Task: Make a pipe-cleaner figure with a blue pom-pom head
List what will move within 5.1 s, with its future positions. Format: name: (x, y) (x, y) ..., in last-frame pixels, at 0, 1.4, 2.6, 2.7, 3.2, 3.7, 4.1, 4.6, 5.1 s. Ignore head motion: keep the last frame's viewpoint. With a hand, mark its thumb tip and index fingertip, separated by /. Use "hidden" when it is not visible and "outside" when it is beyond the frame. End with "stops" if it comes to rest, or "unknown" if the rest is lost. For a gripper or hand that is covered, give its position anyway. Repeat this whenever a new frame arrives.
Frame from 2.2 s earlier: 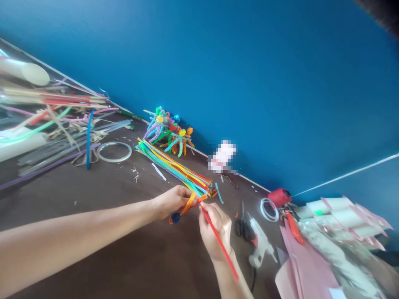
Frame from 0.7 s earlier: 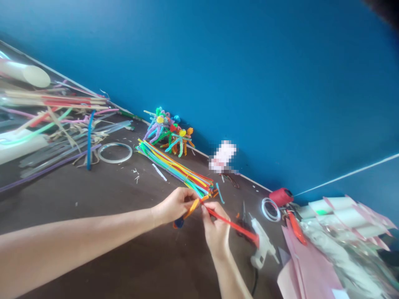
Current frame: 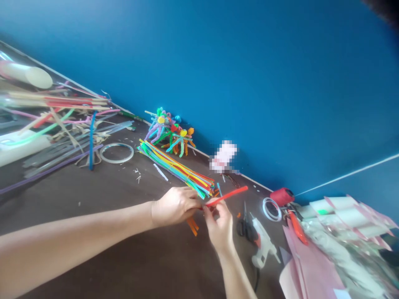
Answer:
red and orange pipe-cleaner figure with blue pom-pom head: (196, 214) (197, 215) (197, 215) (196, 216) (195, 213) (190, 207) (196, 217) (190, 212) (190, 209)
left hand: (197, 208)/(199, 210) (200, 208)/(198, 212) (197, 208)/(199, 210) (197, 210)/(197, 214) (208, 211)/(200, 216) (203, 202)/(196, 206) (198, 212)/(200, 216) (205, 204)/(199, 207) (203, 202)/(199, 204)
right hand: (206, 208)/(205, 206) (208, 206)/(206, 211) (205, 213)/(204, 224) (206, 213)/(206, 223) (212, 205)/(212, 208) (206, 207)/(206, 213) (207, 209)/(206, 215) (212, 205)/(212, 209) (207, 209)/(204, 210)

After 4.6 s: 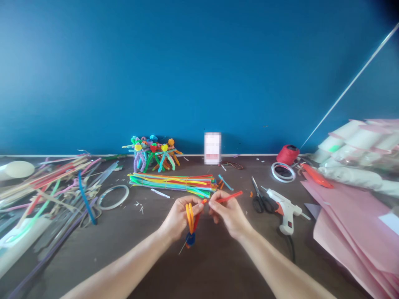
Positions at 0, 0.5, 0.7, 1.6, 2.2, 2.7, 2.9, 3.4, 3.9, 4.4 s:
red and orange pipe-cleaner figure with blue pom-pom head: (193, 218) (193, 214) (195, 215) (194, 218) (188, 215) (197, 213) (199, 215) (200, 214) (198, 222) (198, 221)
left hand: (204, 204)/(202, 209) (203, 202)/(203, 205) (202, 203)/(203, 206) (202, 201)/(200, 207) (199, 198)/(198, 202) (204, 206)/(202, 209) (202, 209)/(203, 213) (183, 183)/(189, 183) (200, 209)/(203, 213) (201, 210)/(206, 207)
right hand: (210, 201)/(213, 205) (208, 207)/(206, 209) (207, 211)/(203, 211) (207, 203)/(209, 208) (231, 187)/(224, 187) (206, 204)/(203, 205) (205, 205)/(204, 209) (212, 197)/(213, 201) (208, 204)/(209, 207) (209, 205)/(209, 208)

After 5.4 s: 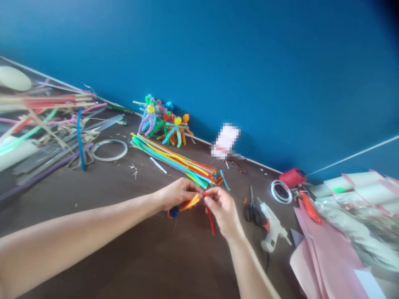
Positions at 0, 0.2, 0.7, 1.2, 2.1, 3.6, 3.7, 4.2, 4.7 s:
red and orange pipe-cleaner figure with blue pom-pom head: (192, 203) (190, 206) (187, 198) (188, 201) (198, 207) (199, 207) (198, 206) (199, 201) (197, 194)
left hand: (205, 197)/(205, 201) (204, 199)/(203, 203) (204, 192)/(199, 197) (206, 197)/(201, 199) (201, 199)/(198, 204) (203, 202)/(206, 202) (203, 202)/(206, 203) (206, 198)/(207, 199) (202, 187)/(204, 187)
right hand: (205, 198)/(206, 196) (206, 196)/(205, 198) (207, 199)/(205, 189) (207, 201)/(203, 192) (206, 200)/(207, 203) (211, 200)/(215, 192) (211, 201)/(211, 197) (211, 200)/(209, 192) (205, 202)/(203, 200)

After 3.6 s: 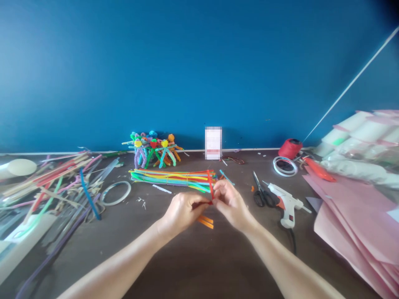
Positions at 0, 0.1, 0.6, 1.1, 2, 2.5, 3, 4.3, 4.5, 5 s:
red and orange pipe-cleaner figure with blue pom-pom head: (205, 211) (204, 210) (201, 205) (200, 201) (201, 216) (201, 205) (203, 209) (202, 209) (200, 213) (202, 219)
left hand: (208, 205)/(211, 205) (208, 205)/(211, 205) (207, 201)/(209, 201) (201, 192)/(204, 192) (209, 208)/(213, 209) (204, 196)/(208, 195) (201, 198)/(206, 198) (199, 197)/(205, 196) (201, 202)/(204, 203) (207, 208)/(209, 207)
right hand: (213, 201)/(214, 192) (213, 201)/(212, 198) (211, 200)/(208, 194) (210, 205)/(207, 204) (211, 198)/(214, 204) (209, 199)/(208, 202) (212, 204)/(209, 205) (209, 206)/(207, 212) (212, 204)/(213, 212) (209, 200)/(215, 210)

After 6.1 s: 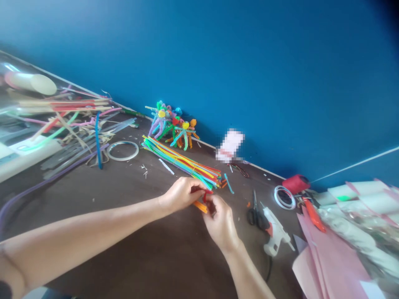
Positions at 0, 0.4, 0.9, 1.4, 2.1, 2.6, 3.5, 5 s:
red and orange pipe-cleaner figure with blue pom-pom head: (201, 202) (198, 214) (202, 210) (201, 196) (203, 200) (201, 211) (201, 219) (199, 205)
left hand: (204, 192)/(207, 193) (206, 203)/(203, 205) (209, 199)/(213, 197) (207, 192)/(210, 195) (206, 195)/(210, 195) (201, 201)/(202, 203) (207, 212)/(201, 211) (207, 202)/(204, 205)
right hand: (207, 206)/(203, 202) (214, 202)/(212, 207) (210, 199)/(212, 208) (208, 198)/(207, 203) (210, 201)/(208, 203) (209, 204)/(206, 205) (210, 207)/(216, 212) (213, 204)/(207, 205)

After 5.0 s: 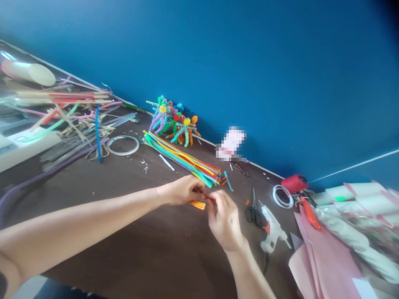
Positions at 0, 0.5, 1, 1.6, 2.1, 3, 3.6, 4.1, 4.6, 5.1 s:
red and orange pipe-cleaner figure with blue pom-pom head: (198, 202) (198, 202) (192, 200) (194, 201) (204, 194) (202, 188) (204, 189) (201, 192) (198, 185) (195, 175)
left hand: (206, 199)/(204, 201) (206, 198)/(202, 202) (201, 198)/(201, 202) (204, 198)/(203, 200) (202, 192)/(202, 190) (203, 180)/(200, 182) (205, 189)/(202, 183) (201, 193)/(199, 186) (201, 178)/(200, 180) (198, 169)/(199, 169)
right hand: (212, 201)/(207, 201) (212, 200)/(207, 201) (213, 199)/(206, 198) (212, 198)/(207, 197) (217, 194)/(215, 189) (213, 194)/(218, 181) (212, 193)/(207, 193) (206, 200)/(200, 202) (222, 188)/(215, 192) (223, 169)/(219, 167)

